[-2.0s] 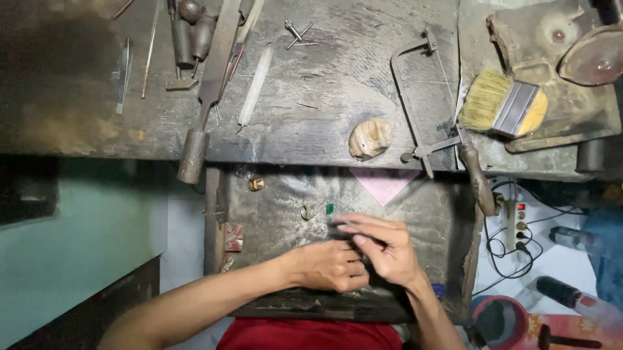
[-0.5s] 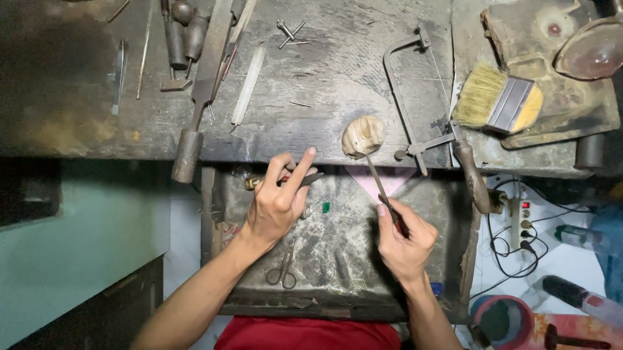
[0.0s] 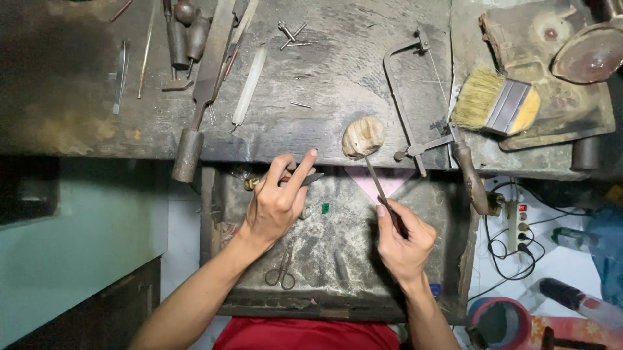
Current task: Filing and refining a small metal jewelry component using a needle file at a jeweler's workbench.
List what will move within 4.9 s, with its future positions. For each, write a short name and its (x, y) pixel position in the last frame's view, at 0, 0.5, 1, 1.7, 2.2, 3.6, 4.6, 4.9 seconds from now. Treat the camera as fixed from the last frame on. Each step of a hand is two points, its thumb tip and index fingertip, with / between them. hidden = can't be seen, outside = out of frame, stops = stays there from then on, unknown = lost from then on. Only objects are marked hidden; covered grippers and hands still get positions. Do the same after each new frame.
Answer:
small red-handled pliers: (305, 180) (305, 180) (305, 180) (305, 179) (308, 180) (313, 152) (351, 224) (359, 242)
needle file: (381, 191) (380, 192) (380, 194) (378, 194) (379, 194) (379, 192) (383, 191) (403, 194)
left hand: (309, 174)/(313, 159) (307, 174)/(312, 158) (306, 173)/(309, 155) (307, 173)/(315, 155) (306, 175)/(316, 155) (309, 157)/(321, 153) (331, 205)/(353, 200) (346, 234)/(354, 238)
right hand: (381, 207)/(379, 205) (380, 206)/(377, 204) (381, 207)/(377, 206) (379, 207)/(377, 205) (379, 208)/(376, 206) (381, 206)/(377, 204) (382, 202)/(380, 200) (396, 205)/(384, 204)

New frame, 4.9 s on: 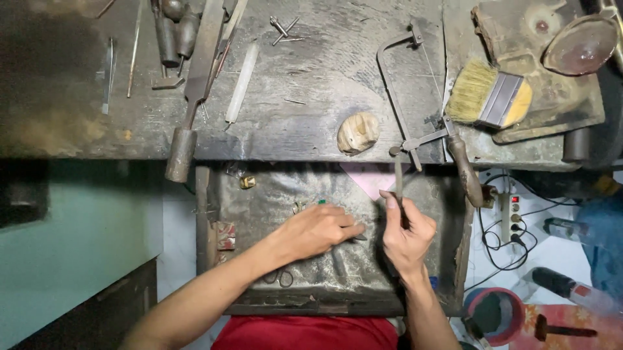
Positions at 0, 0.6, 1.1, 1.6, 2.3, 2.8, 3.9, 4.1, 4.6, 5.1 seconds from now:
small red-handled pliers: (356, 236) (352, 238) (350, 235) (335, 216) (273, 202) (286, 214) (327, 172) (324, 170) (319, 169) (342, 189)
needle file: (399, 188) (390, 190) (416, 197) (432, 190) (471, 190) (455, 200) (401, 202) (400, 201) (392, 202) (408, 199)
tiny metal jewelry piece: hidden hidden hidden hidden hidden hidden (364, 182) (362, 183) (358, 178) (374, 199)
left hand: (343, 229)/(350, 233) (344, 232)/(364, 230) (336, 227)/(353, 227) (356, 224)/(350, 219) (285, 231)/(254, 141) (331, 231)/(319, 201) (362, 177)/(361, 173) (361, 180)/(360, 177) (356, 179)/(354, 176) (374, 196)/(373, 197)
right hand: (392, 199)/(380, 198) (387, 200)/(378, 194) (406, 206)/(389, 194) (409, 203)/(395, 202) (471, 223)/(449, 169) (393, 224)/(399, 203) (371, 208)/(372, 207) (368, 208)/(371, 207) (363, 208)/(365, 208) (374, 204)/(375, 198)

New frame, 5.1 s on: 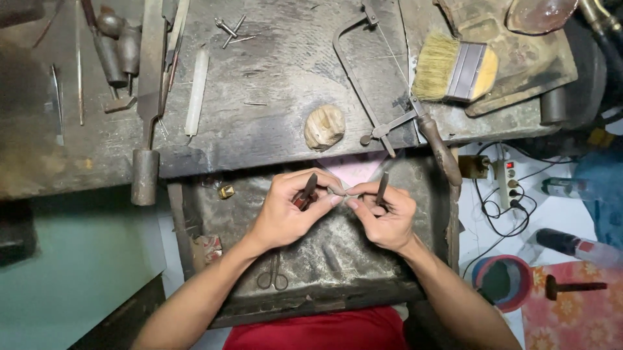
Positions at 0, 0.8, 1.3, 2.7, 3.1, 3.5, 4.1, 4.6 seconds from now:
small red-handled pliers: (307, 192) (307, 190) (309, 197) (309, 200) (313, 205) (307, 190) (230, 138) (261, 133)
needle file: (382, 190) (392, 198) (394, 200) (399, 200) (387, 208) (381, 210) (381, 201) (366, 193)
tiny metal jewelry piece: (345, 195) (348, 191) (349, 193) (350, 196) (349, 201) (316, 173) (268, 132) hidden
left hand: (341, 194)/(341, 195) (344, 190)/(343, 188) (345, 192)/(346, 195) (346, 196)/(346, 196) (349, 203)/(346, 202) (326, 186)/(326, 185) (252, 132)/(243, 138) (258, 140)/(264, 131)

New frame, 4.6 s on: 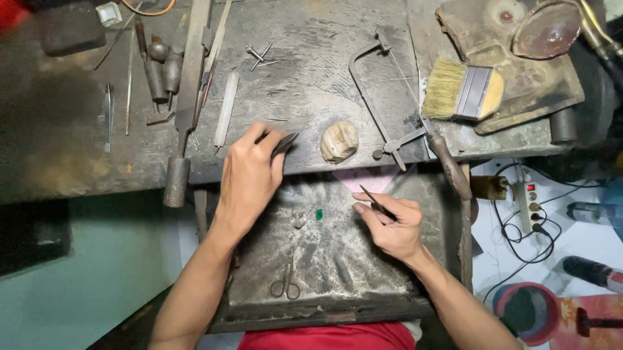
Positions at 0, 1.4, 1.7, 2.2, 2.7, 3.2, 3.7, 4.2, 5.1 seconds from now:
small red-handled pliers: (282, 145) (311, 175) (313, 178) (312, 180) (318, 181) (325, 192) (334, 194) (337, 190) (340, 190)
needle file: (378, 203) (358, 183) (357, 184) (364, 185) (355, 183) (377, 171) (374, 175) (376, 174) (381, 167)
tiny metal jewelry piece: hidden (339, 177) (336, 178) (343, 181) (341, 179) (350, 181) (349, 188) stops
left hand: (279, 151)/(285, 142) (337, 175)/(338, 175) (337, 173)/(339, 179) (342, 184)/(340, 184) (341, 182)/(342, 185) (333, 192)/(351, 173) (329, 197)/(356, 167) (333, 196)/(351, 169) (339, 196)/(356, 175)
right hand: (354, 206)/(351, 200) (341, 175)/(342, 180) (341, 178)/(339, 181) (344, 178)/(345, 183) (345, 181)/(343, 181) (349, 182)/(351, 180) (346, 191)/(353, 187) (350, 187)/(356, 185) (352, 190)/(356, 181)

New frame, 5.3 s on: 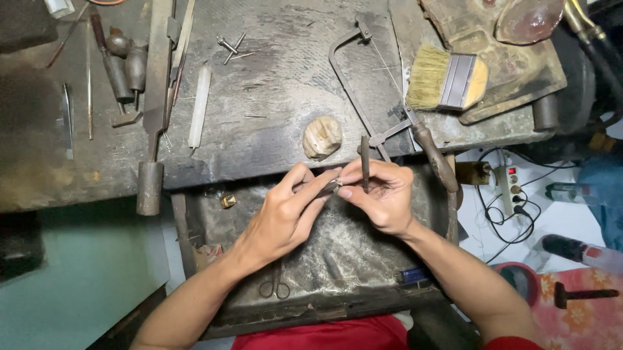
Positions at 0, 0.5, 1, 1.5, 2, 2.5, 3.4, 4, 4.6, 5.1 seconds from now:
small red-handled pliers: (326, 190) (325, 196) (325, 197) (326, 196) (310, 155) (307, 143) (299, 141) stops
needle file: (365, 163) (360, 174) (355, 178) (354, 178) (371, 149) (350, 183) (342, 165) (341, 169) (338, 146) (340, 167)
tiny metal jewelry piece: (339, 184) (343, 189) (340, 191) (342, 191) (333, 143) (334, 136) (328, 136) stops
left hand: (325, 194)/(340, 173) (329, 200)/(342, 182) (329, 199)/(342, 182) (331, 201)/(343, 180) (320, 149)/(328, 142) (322, 141)/(330, 131) (320, 135)/(327, 134) (320, 135)/(327, 134) (319, 134)/(326, 134) (313, 136)/(327, 132)
right hand: (337, 188)/(341, 178) (337, 190)/(338, 186) (335, 189)/(336, 188) (334, 189)/(334, 187) (374, 170)/(367, 144) (357, 205)/(352, 184) (344, 199)/(347, 173) (343, 206)/(349, 179) (341, 185)/(346, 157) (345, 205)/(346, 179)

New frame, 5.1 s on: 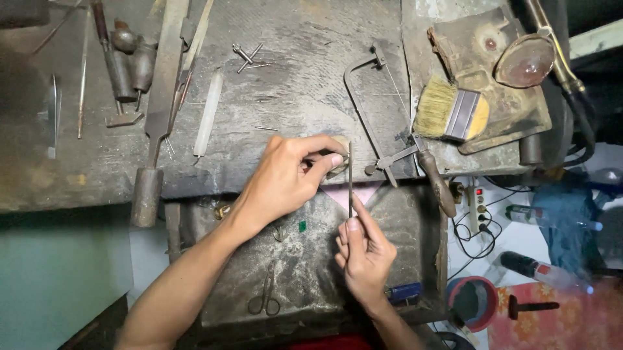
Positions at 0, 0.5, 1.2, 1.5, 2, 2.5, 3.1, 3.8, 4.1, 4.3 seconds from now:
needle file: (350, 187) (351, 179) (351, 189) (352, 179) (351, 181) (351, 161) (354, 188) (352, 166) (352, 158) (352, 185)
right hand: (353, 225)/(355, 199) (354, 217)/(357, 191) (354, 228)/(357, 202) (354, 217)/(358, 191) (351, 219)/(358, 191) (353, 199)/(359, 171) (358, 225)/(359, 198) (359, 205)/(360, 178) (357, 198)/(359, 171) (356, 220)/(360, 193)

